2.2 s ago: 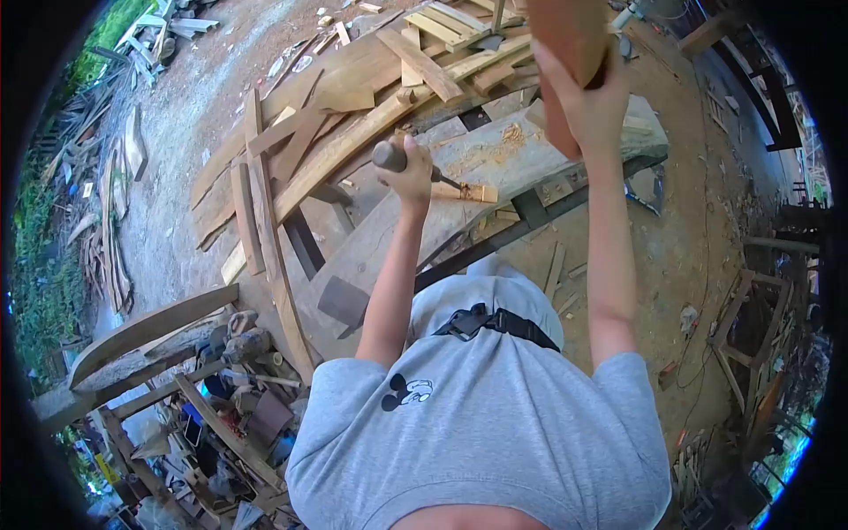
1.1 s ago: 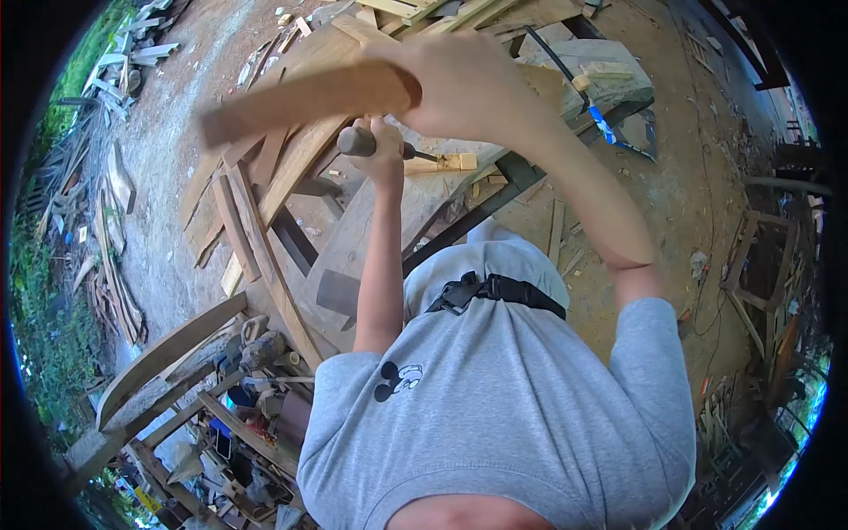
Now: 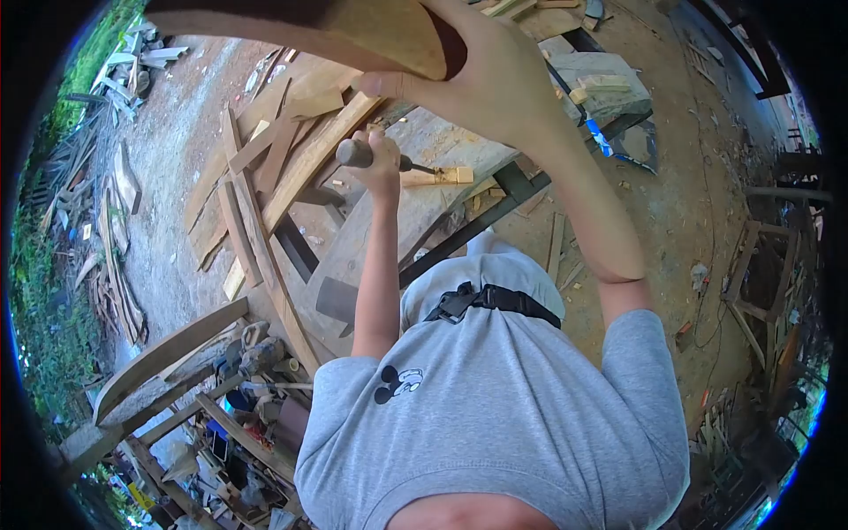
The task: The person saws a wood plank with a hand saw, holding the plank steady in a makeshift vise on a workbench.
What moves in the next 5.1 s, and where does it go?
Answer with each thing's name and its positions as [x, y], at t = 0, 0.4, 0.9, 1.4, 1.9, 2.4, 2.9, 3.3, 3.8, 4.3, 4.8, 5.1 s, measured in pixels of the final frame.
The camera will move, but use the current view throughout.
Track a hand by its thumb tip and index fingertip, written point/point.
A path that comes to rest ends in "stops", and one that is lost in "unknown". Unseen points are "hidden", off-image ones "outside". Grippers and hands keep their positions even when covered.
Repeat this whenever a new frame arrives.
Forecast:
reddish-brown wooden block: [358, 29] [396, 81] [386, 75] [378, 75] [378, 3] [447, 71] [465, 150] [475, 163] [491, 130] stops
wood-handled chisel: [391, 160] [392, 159] [393, 158] [380, 161] [395, 161] [383, 168] [379, 163] [371, 175] [352, 189] [414, 169] [458, 141] [508, 147]
left hand: [376, 130]/[377, 147] [376, 127]/[378, 146] [379, 128]/[379, 143] [358, 143]/[362, 138] [374, 129]/[377, 153] [356, 143]/[358, 165] [351, 140]/[356, 157] [337, 159]/[341, 173] [316, 167]/[322, 180] [407, 141]/[406, 146] [425, 184]/[420, 164] [432, 190]/[424, 167]
right hand: [373, 79]/[408, 16] [429, 66]/[374, 45] [421, 75]/[385, 39] [408, 86]/[393, 32] [391, 56]/outside [474, 111]/[482, 75] [468, 187]/[487, 164] [468, 186]/[485, 166] [488, 153]/[504, 137] [423, 191]/[422, 170] [481, 161]/[481, 153] [492, 152]/[490, 159]

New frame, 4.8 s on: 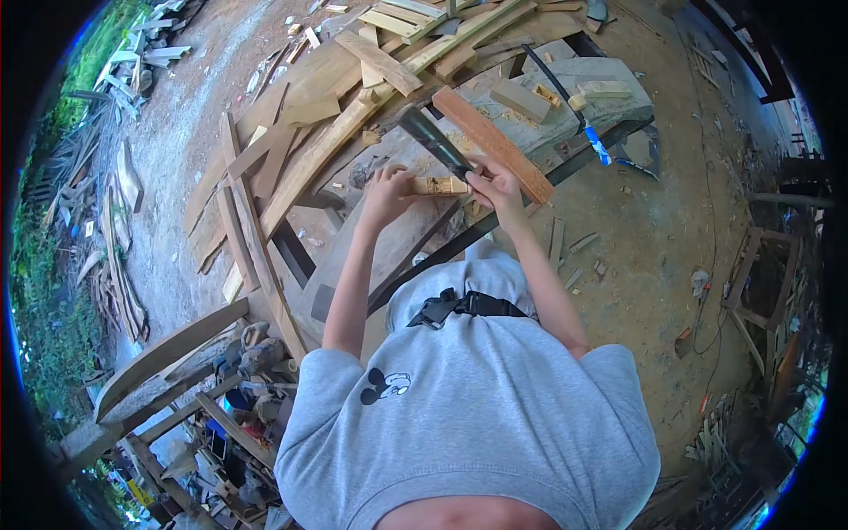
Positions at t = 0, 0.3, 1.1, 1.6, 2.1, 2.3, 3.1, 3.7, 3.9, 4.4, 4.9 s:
wood-handled chisel: [448, 155] [498, 162] [472, 158] [469, 147] [448, 150] [446, 145] [450, 143] [451, 142] [456, 141] [454, 138] [476, 142]
small notched pale wood piece: [436, 187] [438, 177] [440, 173] [433, 167] [432, 170] [431, 169] [431, 171] [431, 170] [430, 168] [430, 170] [412, 173]
left hand: [418, 195]/[413, 174] [425, 200]/[417, 177] [428, 198]/[418, 178] [424, 196]/[416, 170] [428, 201]/[422, 172] [428, 202]/[422, 172] [426, 203]/[422, 171] [426, 202]/[422, 171] [426, 202]/[422, 171] [426, 202]/[422, 171] [401, 187]/[405, 181]
right hand: [471, 175]/[471, 167] [481, 167]/[480, 174] [455, 130]/[460, 144] [446, 121]/[459, 134] [427, 111]/[442, 132] [423, 115]/[437, 134] [428, 113]/[442, 136] [436, 101]/[452, 123] [431, 107]/[447, 127] [437, 99]/[454, 121] [460, 104]/[473, 124]

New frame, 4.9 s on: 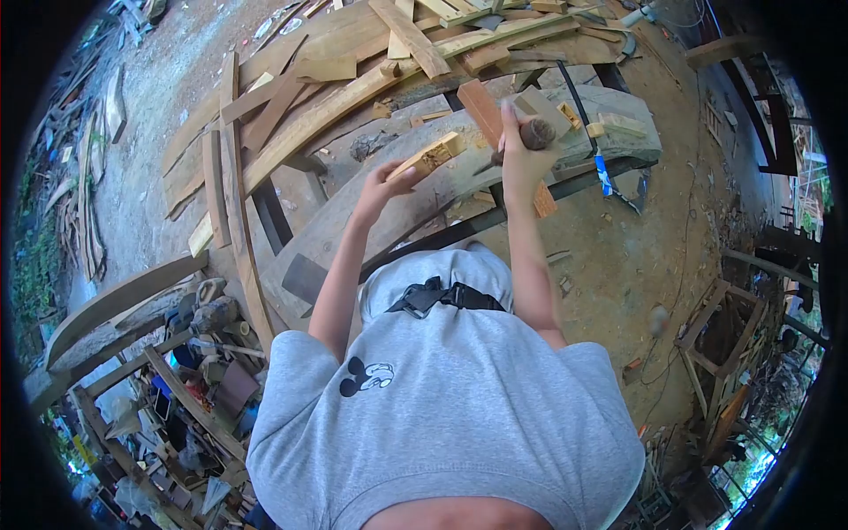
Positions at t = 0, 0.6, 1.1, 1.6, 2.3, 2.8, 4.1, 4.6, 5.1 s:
wood-handled chisel: [511, 148] [491, 141] [513, 122] [545, 118] [540, 143] [530, 138] [467, 169] stops
small notched pale wood piece: [427, 159] [407, 137] [415, 133] [416, 150] [428, 147] [426, 143] [419, 167] stops
left hand: [411, 170]/[414, 165] [378, 153]/[392, 158] [390, 154]/[420, 153] [434, 172]/[434, 161] [439, 175]/[438, 162] [430, 173]/[434, 163] [430, 213]/[416, 191] [493, 348]/[494, 339] [726, 450]/[755, 461]
right hand: [507, 106]/[513, 130] [584, 140]/[550, 130] [563, 137]/[555, 124] [607, 162]/[593, 147] [584, 162]/[581, 154] [567, 151]/[567, 145] [503, 314]/[511, 295] [492, 357]/[491, 347] [645, 381]/[625, 383]

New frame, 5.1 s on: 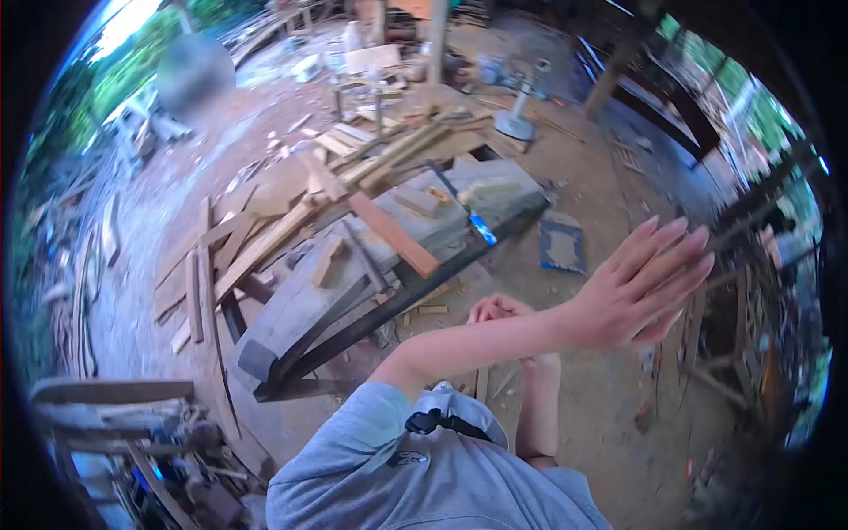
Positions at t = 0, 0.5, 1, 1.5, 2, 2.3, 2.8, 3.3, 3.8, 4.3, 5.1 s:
wood-handled chisel: [363, 257] [363, 257] [366, 254] [367, 240] [366, 240] [366, 241] [363, 239] [363, 238] [360, 238] [359, 237] [362, 250]
small notched pale wood piece: [329, 262] [329, 262] [330, 252] [259, 246] [248, 239] [241, 245] stops
left hand: [660, 311]/[696, 261] [368, 278]/[376, 239] [327, 273]/[316, 256] [245, 245]/[257, 250] [243, 246]/[237, 235] [257, 217]/[252, 199] [258, 214]/[255, 200] [263, 200]/[273, 208] [269, 197]/[278, 205] [272, 214]/[277, 222] [258, 340]/[234, 343]
right hand: [491, 309]/[478, 325] [319, 286]/[315, 294] [343, 277]/[353, 269] [355, 256]/[353, 239] [349, 248]/[357, 231] [349, 247]/[358, 230] [349, 246]/[358, 230] [350, 249]/[360, 232] [350, 250]/[359, 233] [349, 248]/[359, 232] [370, 230]/[382, 215]

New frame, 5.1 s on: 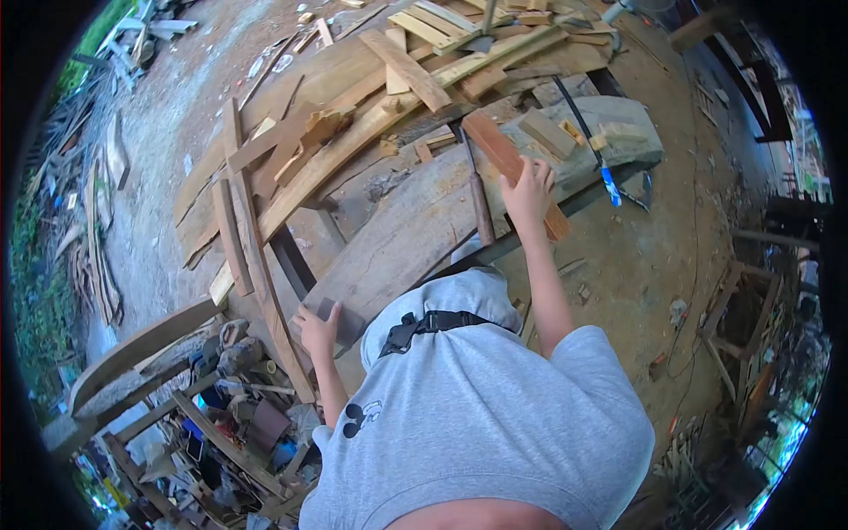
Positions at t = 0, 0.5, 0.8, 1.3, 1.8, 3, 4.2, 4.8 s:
thin flat pale board: [396, 61] [396, 61] [396, 61] [396, 61] [396, 61] [396, 61] [368, 52] [355, 214]
long tan wooden slat: [407, 69] [407, 69] [407, 69] [407, 69] [407, 69] [397, 60] [366, 88] [366, 88]
left hand: [337, 305]/[302, 305] [346, 306]/[306, 289] [344, 305]/[305, 277] [340, 305]/[302, 276] [296, 274]/[296, 282] [347, 220]/[340, 202] [336, 196]/[333, 187] [308, 205]/[336, 186]
right hand: [503, 178]/[522, 160] [531, 211]/[551, 196] [536, 220]/[555, 203] [506, 233]/[518, 218] [425, 228]/[426, 219] [411, 103]/[433, 82] [398, 83]/[401, 55] [399, 270]/[408, 230]

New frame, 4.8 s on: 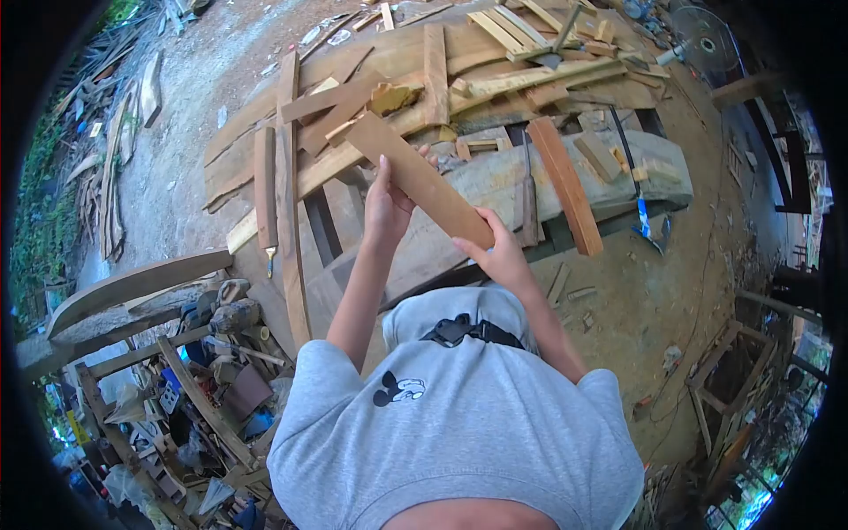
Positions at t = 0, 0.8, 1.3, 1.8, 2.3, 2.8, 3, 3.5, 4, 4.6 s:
thin flat pale board: [421, 182] [488, 127] [491, 81] stops
left hand: [382, 158]/[412, 148] [395, 187]/[411, 179] [400, 191]/[411, 182] [496, 198]/[496, 201] [554, 240]/[547, 228] [545, 291]/[536, 280] [521, 286]/[508, 271] [371, 303]/[340, 293] [301, 285]/[280, 288] [277, 228]/[262, 230]
right hand: [458, 243]/[473, 207] [515, 161]/[508, 160] [511, 92]/[505, 102] [536, 237]/[531, 240] [498, 320]/[496, 307] [587, 401]/[591, 402] [591, 398]/[596, 398] [565, 307]/[570, 288] [542, 243]/[545, 235] [534, 213]/[548, 199]

